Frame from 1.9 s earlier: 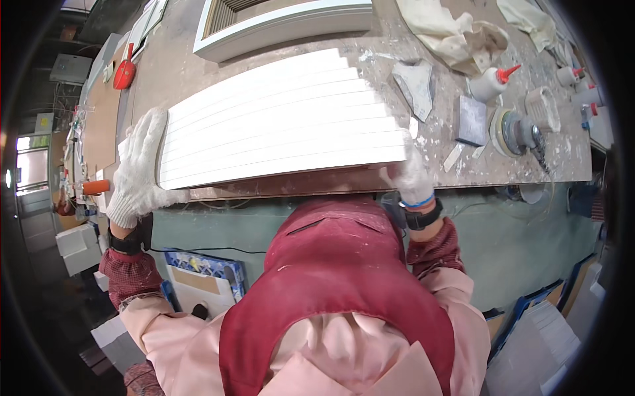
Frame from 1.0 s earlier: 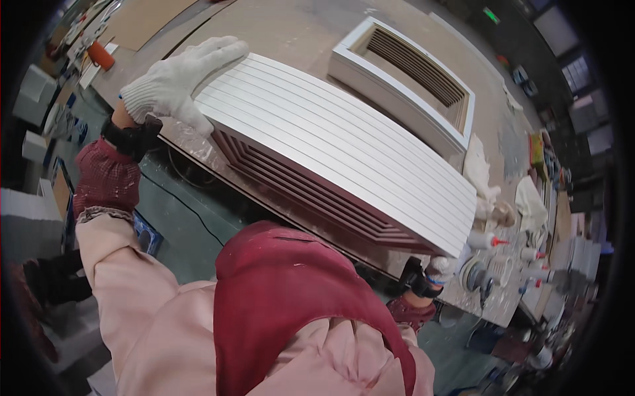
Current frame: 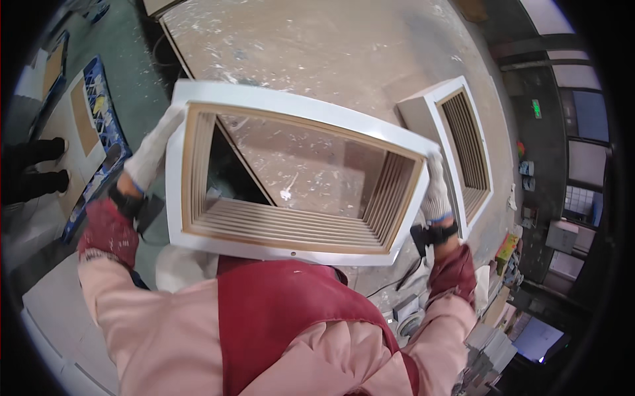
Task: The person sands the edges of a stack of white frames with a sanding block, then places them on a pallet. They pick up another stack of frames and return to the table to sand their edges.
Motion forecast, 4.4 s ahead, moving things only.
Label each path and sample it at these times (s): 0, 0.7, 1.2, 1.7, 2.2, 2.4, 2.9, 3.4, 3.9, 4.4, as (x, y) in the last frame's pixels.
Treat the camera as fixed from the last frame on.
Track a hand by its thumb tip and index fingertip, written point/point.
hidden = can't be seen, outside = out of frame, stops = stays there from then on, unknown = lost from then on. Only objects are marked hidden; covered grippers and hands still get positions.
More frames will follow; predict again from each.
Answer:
stack of white frames: (301, 176) (277, 190) (352, 237) (363, 244) (381, 235) (383, 231) (390, 224) (390, 214) (389, 218) (379, 207)
left hand: (175, 115)/(190, 112) (150, 217)/(170, 203) (251, 296)/(251, 294) (273, 248)/(277, 236) (333, 310)/(333, 292) (393, 175)/(389, 137) (394, 143)/(381, 140) (314, 117)/(309, 112) (335, 128)/(320, 114) (310, 99)/(300, 95)
right hand: (433, 156)/(416, 151) (381, 250)/(379, 231) (398, 287)/(390, 285) (369, 305)/(358, 300) (414, 294)/(410, 279) (395, 304)/(393, 288) (379, 307)/(377, 290) (427, 270)/(424, 254) (415, 276)/(419, 259) (411, 273)/(416, 255)

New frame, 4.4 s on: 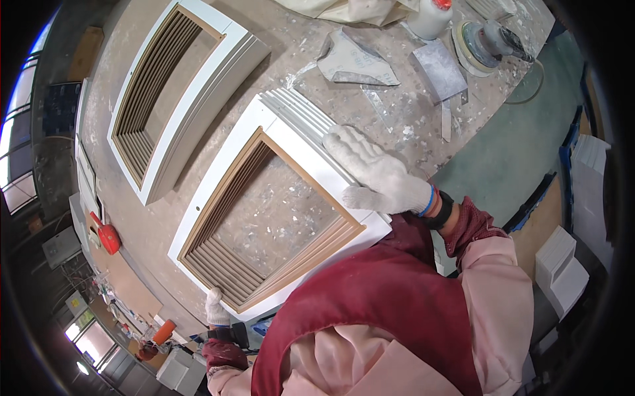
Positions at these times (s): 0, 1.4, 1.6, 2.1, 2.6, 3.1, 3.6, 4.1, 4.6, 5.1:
stack of white frames: (275, 206) (286, 197) (285, 198) (285, 195) (297, 204) (294, 206) (288, 204) (287, 208) (301, 208) (294, 218)
left hand: (216, 290)/(218, 277) (236, 183)/(203, 157) (236, 184)/(202, 159) (234, 182)/(205, 159) (236, 185)/(207, 159) (235, 185)/(206, 161) (237, 186)/(207, 160) (237, 187)/(208, 162) (239, 183)/(211, 157) (238, 189)/(208, 163)
right hand: (345, 202)/(334, 139) (350, 205)/(331, 152) (351, 204)/(329, 151) (368, 201)/(352, 151) (404, 159)/(369, 133) (374, 222)/(361, 156) (418, 116)/(379, 111) (382, 183)/(376, 146) (391, 193)/(385, 169) (394, 210)/(388, 179)

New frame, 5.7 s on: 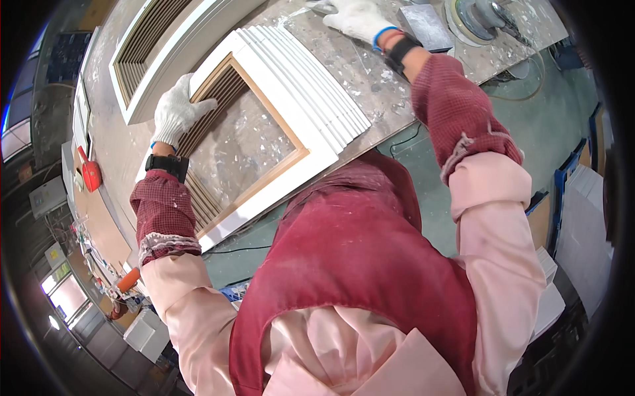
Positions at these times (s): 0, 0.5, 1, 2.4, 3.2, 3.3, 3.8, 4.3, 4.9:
gray folded sandpaper pad: (325, 6) (323, 120) (334, 140) (296, 95) (329, 117) (313, 94) (362, 155) (356, 148) (343, 137)
left hand: (213, 103)/(193, 78) (210, 111)/(188, 88) (209, 113)/(187, 91) (213, 107)/(188, 88) (207, 106)/(182, 86) (209, 107)/(184, 87) (208, 110)/(183, 90) stops
right hand: (328, 22)/(327, 12) (326, 140)/(309, 117) (336, 150)/(307, 132) (309, 118)/(288, 96) (348, 146)/(332, 120) (336, 131)/(322, 105) (373, 164)/(356, 139) (364, 161)/(352, 140) (356, 152)/(336, 130)

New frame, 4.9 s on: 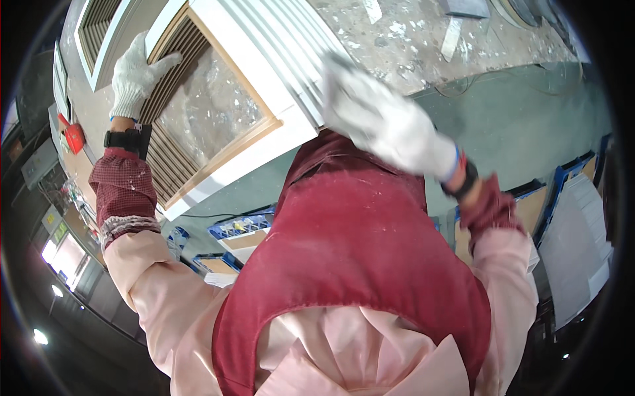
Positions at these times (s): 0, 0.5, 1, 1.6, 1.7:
stack of white frames: (233, 94) (229, 90) (222, 90) (221, 89) (225, 84)
gray folded sandpaper pad: (342, 91) (320, 117) (310, 90) (222, 18) (222, 18)
left hand: (181, 53)/(152, 35) (181, 53)/(155, 31) (187, 51)/(167, 27) (181, 50)/(163, 28) (181, 51)/(161, 27)
right hand: (353, 118)/(332, 89) (330, 140)/(299, 109) (329, 129)/(291, 104) (270, 50)/(243, 23) (245, 24)/(223, 1)

